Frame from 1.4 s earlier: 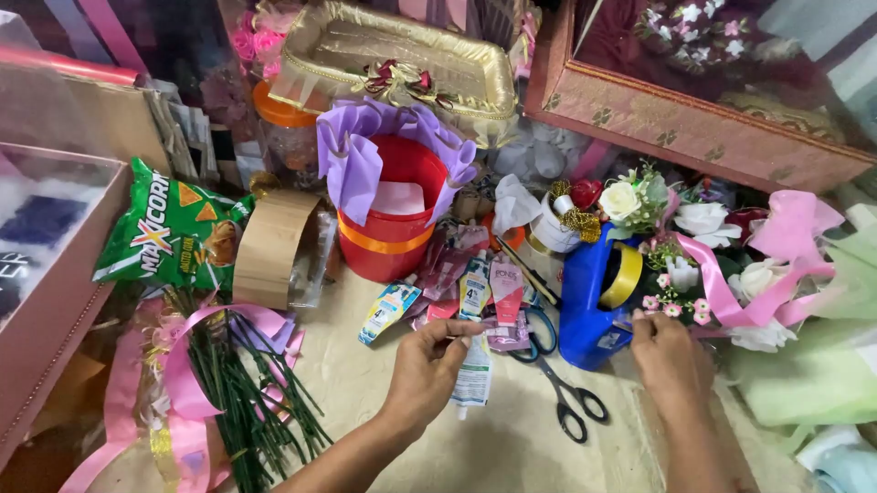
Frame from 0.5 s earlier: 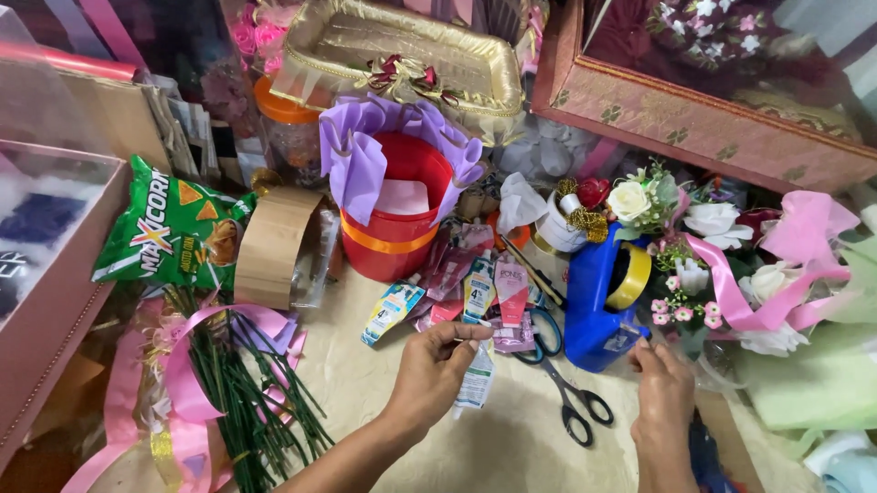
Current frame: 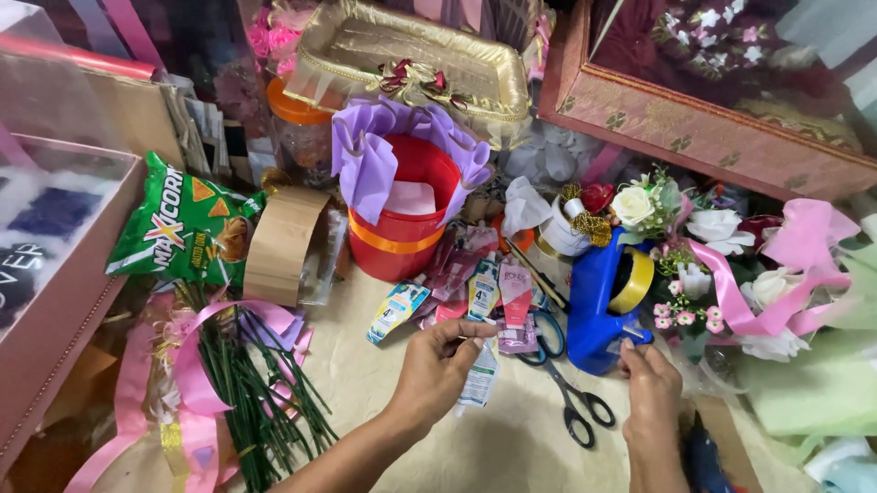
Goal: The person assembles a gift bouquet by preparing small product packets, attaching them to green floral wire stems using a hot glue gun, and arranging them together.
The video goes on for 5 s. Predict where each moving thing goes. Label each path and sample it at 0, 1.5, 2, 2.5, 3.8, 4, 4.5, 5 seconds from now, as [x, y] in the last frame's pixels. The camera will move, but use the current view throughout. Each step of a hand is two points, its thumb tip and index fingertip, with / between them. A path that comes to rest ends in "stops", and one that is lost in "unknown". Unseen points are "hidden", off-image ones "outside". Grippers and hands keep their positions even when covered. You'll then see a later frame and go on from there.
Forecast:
blue and white serum sachet: [478, 379] [429, 418] [425, 422] [414, 426] [412, 436] [404, 442] [409, 444] [410, 451]
left hand: [475, 341]/[497, 332] [425, 377]/[430, 355] [421, 384]/[427, 365] [411, 371]/[416, 366] [426, 395]/[426, 377] [419, 385]/[423, 378] [418, 395]/[424, 388] [423, 396]/[430, 385]
right hand: [624, 344]/[620, 352] [623, 339]/[619, 368] [621, 340]/[616, 355] [531, 382]/[530, 402] [434, 390]/[441, 413] [427, 411]/[439, 422] [438, 420]/[449, 409] [431, 403]/[446, 416]

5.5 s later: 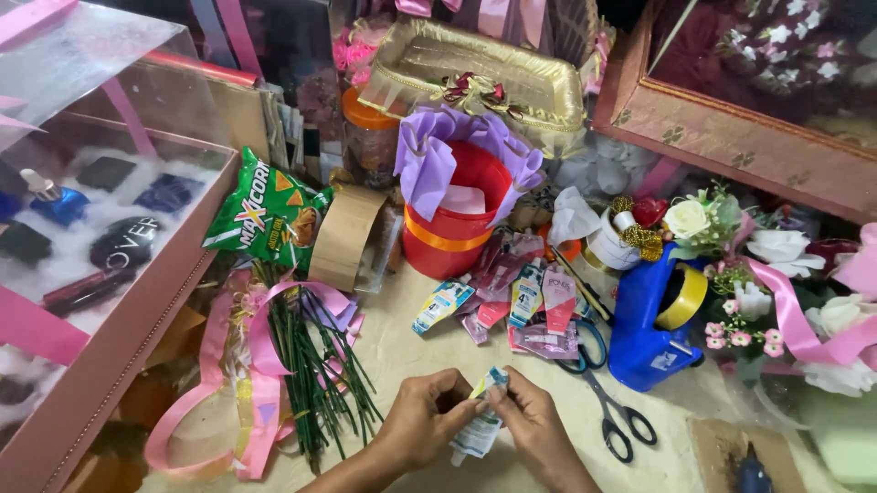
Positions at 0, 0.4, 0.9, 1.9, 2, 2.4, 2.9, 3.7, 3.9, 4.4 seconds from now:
blue and white serum sachet: [480, 422] [478, 429] [458, 301] [458, 301] [458, 301] [458, 301] [458, 301] [435, 340] [435, 336] [403, 331]
blue and white serum sachet: [441, 305] [441, 305] [441, 305] [441, 305] [441, 305] [441, 305] [441, 305] [404, 295] [402, 286] [402, 286]
blue and white serum sachet: [525, 296] [525, 296] [525, 296] [525, 296] [525, 296] [525, 296] [503, 346] [482, 393] [475, 405] [478, 393]
black-handled scissors: [608, 405] [608, 405] [608, 405] [608, 405] [608, 405] [608, 405] [608, 405] [608, 405] [608, 405] [588, 389]
pink Pond's sachet: [559, 299] [559, 299] [559, 299] [559, 299] [559, 299] [559, 299] [559, 299] [469, 416] [456, 432] [447, 446]
left hand: [484, 401]/[467, 412] [487, 396]/[485, 399] [432, 338]/[434, 324] [429, 347]/[409, 301] [431, 347]/[412, 301] [433, 351]/[417, 305] [574, 320]/[577, 289] [521, 350]/[505, 314] [517, 360]/[499, 334] [555, 337]/[547, 295]
right hand: [489, 388]/[483, 406] [487, 397]/[485, 412] [484, 351]/[488, 314] [590, 302]/[584, 280] [570, 305]/[572, 267] [580, 312]/[601, 286] [566, 364]/[573, 337] [576, 312]/[591, 302] [573, 318]/[585, 319] [588, 408]/[603, 399]

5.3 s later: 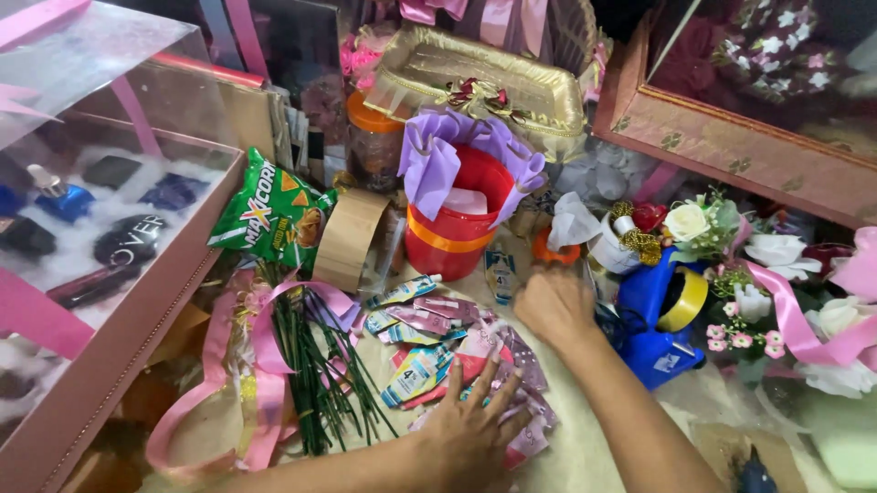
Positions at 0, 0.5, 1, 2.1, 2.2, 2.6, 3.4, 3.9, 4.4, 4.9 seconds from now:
blue and white serum sachet: [418, 374] [417, 374] [417, 374] [422, 375] [418, 371] [418, 371] [418, 371] [438, 364] [427, 363] [472, 381]
blue and white serum sachet: [473, 348] [473, 348] [473, 348] [473, 348] [473, 348] [485, 401] [499, 391] [609, 417] [570, 393] [570, 393]
blue and white serum sachet: [500, 274] [513, 272] [539, 326] [606, 417] [603, 430] [611, 447] [611, 447] [611, 447] hidden hidden
left hand: [527, 480]/[535, 410] [521, 470]/[533, 411] [425, 337]/[439, 297] [467, 414]/[474, 384] [478, 414]/[490, 377] [455, 436]/[453, 415] [472, 455]/[478, 367] [434, 390]/[436, 341] [415, 393]/[416, 338] [481, 418]/[464, 373]
right hand: [533, 292]/[540, 301] [523, 299]/[527, 298] [557, 336]/[545, 319] [603, 453]/[614, 405] [584, 448]/[605, 408] [510, 452]/[499, 449] [516, 401]/[508, 384] [635, 409]/[622, 397] [564, 395]/[564, 366] [507, 367]/[487, 340]

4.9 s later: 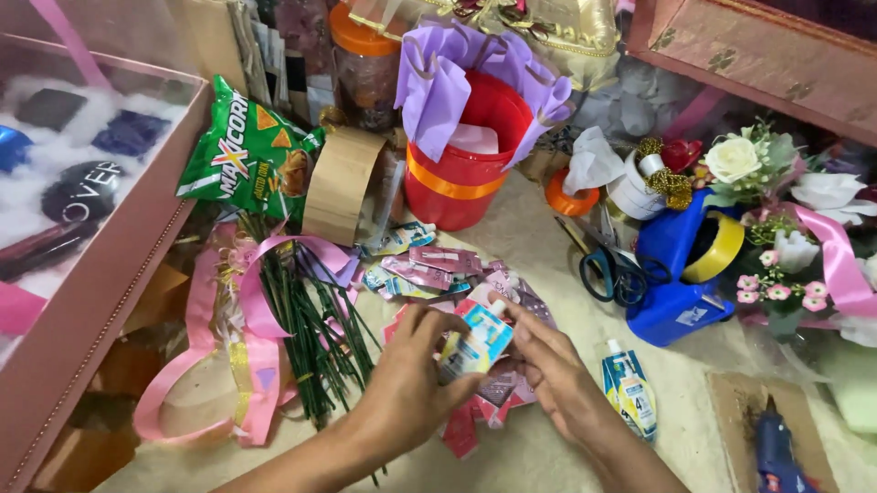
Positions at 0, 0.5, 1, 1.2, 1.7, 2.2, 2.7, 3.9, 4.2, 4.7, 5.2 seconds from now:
blue and white serum sachet: [403, 240] [403, 240] [403, 240] [403, 240] [403, 240] [403, 240] hidden [424, 230] [424, 214] [560, 301] [606, 399]
blue and white serum sachet: [476, 342] [616, 395] [601, 378] [601, 378] [601, 378] [601, 378] [601, 378] [601, 378] [601, 378] [601, 378] hidden
left hand: [485, 380]/[467, 332] [518, 407]/[533, 360] [416, 301]/[414, 272] [403, 292]/[411, 259] [229, 169]/[209, 164] outside [404, 17]/[384, 45] [406, 247]/[404, 234] [404, 221]/[398, 218] [530, 325]/[533, 297] [389, 247]/[404, 234]
right hand: [514, 327]/[492, 295] [624, 364]/[607, 336] [464, 300]/[455, 283] [451, 281]/[448, 275] [487, 285]/[477, 276] [504, 298]/[486, 282] [498, 291]/[481, 279] [434, 271]/[429, 252] [455, 259]/[437, 246] [558, 292]/[522, 266] [604, 361]/[568, 382]

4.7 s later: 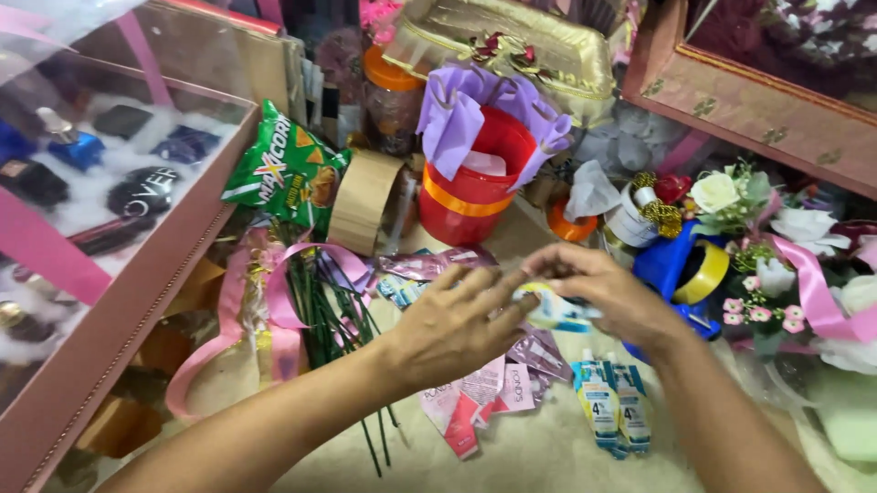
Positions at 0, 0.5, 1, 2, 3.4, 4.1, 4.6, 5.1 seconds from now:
blue and white serum sachet: [401, 290] [401, 290] [415, 279] [580, 401] [572, 384] hidden hidden hidden
blue and white serum sachet: [555, 310] [598, 411] hidden hidden hidden hidden hidden hidden
pink Pond's sachet: hidden [479, 310] [479, 310] [479, 310] [498, 313] [440, 297] stops
pink Pond's sachet: [471, 377] [471, 377] [471, 377] [471, 377] [471, 377] [471, 377] [471, 377] [458, 359]
pink Pond's sachet: hidden hidden hidden hidden [440, 307] [427, 288] [403, 283] [416, 294]
shiny mauve sachet: hidden hidden hidden [532, 323] [532, 323] [524, 306] [525, 264] [525, 264]
shiny mauve sachet: [541, 357] [541, 357] [541, 357] [541, 357] [541, 357] [483, 332] [510, 368] [510, 368]
left hand: [526, 324]/[529, 299] [400, 258]/[414, 247] [415, 309]/[404, 272] [397, 243]/[389, 253] [483, 393]/[502, 355] [414, 314]/[435, 281] [396, 298]/[399, 266] [418, 313]/[411, 279]
right hand: [553, 302]/[522, 277] [597, 375]/[563, 395] [434, 304]/[430, 267] [607, 407]/[573, 378] [581, 393]/[569, 353] [495, 359]/[509, 352] [492, 325]/[484, 303] [478, 350]/[480, 338]

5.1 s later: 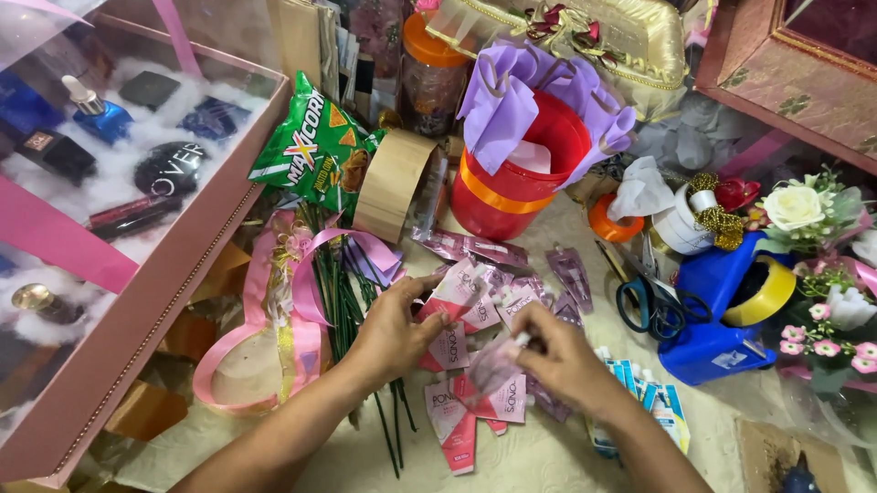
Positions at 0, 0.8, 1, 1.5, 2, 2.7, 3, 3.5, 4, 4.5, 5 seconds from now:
pink Pond's sachet: [451, 425] [451, 425] [451, 425] [451, 425] [451, 425] [451, 425] [451, 425] [463, 440] [470, 440] hidden hidden
pink Pond's sachet: [491, 370] [510, 331] [511, 331] [507, 335] [505, 340] [517, 326] [530, 318] [530, 318] [540, 323] [544, 403] [522, 411]
pink Pond's sachet: [449, 294] [464, 314] [464, 314] [464, 314] [464, 314] [484, 323] [482, 363] [497, 386] [512, 413] [504, 427] hidden
shiny mauve sachet: [548, 396] [548, 396] [548, 396] [548, 396] [548, 396] [548, 396] [539, 375] [552, 384] [561, 357] [569, 333] hidden
left hand: [450, 315]/[444, 277] [492, 346]/[509, 368] [490, 351]/[501, 364] [491, 357]/[495, 365] [473, 324]/[511, 333] [449, 309]/[445, 301] [475, 369]/[484, 308] [471, 396]/[481, 333] [508, 395]/[501, 328] [519, 391]/[510, 355] [505, 385]/[509, 361]
right hand: [509, 357]/[512, 344] [530, 310]/[525, 302] [526, 313]/[523, 305] [521, 317]/[518, 310] [532, 319]/[528, 314] [537, 335]/[515, 314] [544, 401]/[555, 365] [585, 405]/[572, 384] [539, 331]/[542, 294] [563, 407]/[536, 365] [546, 358]/[544, 317]

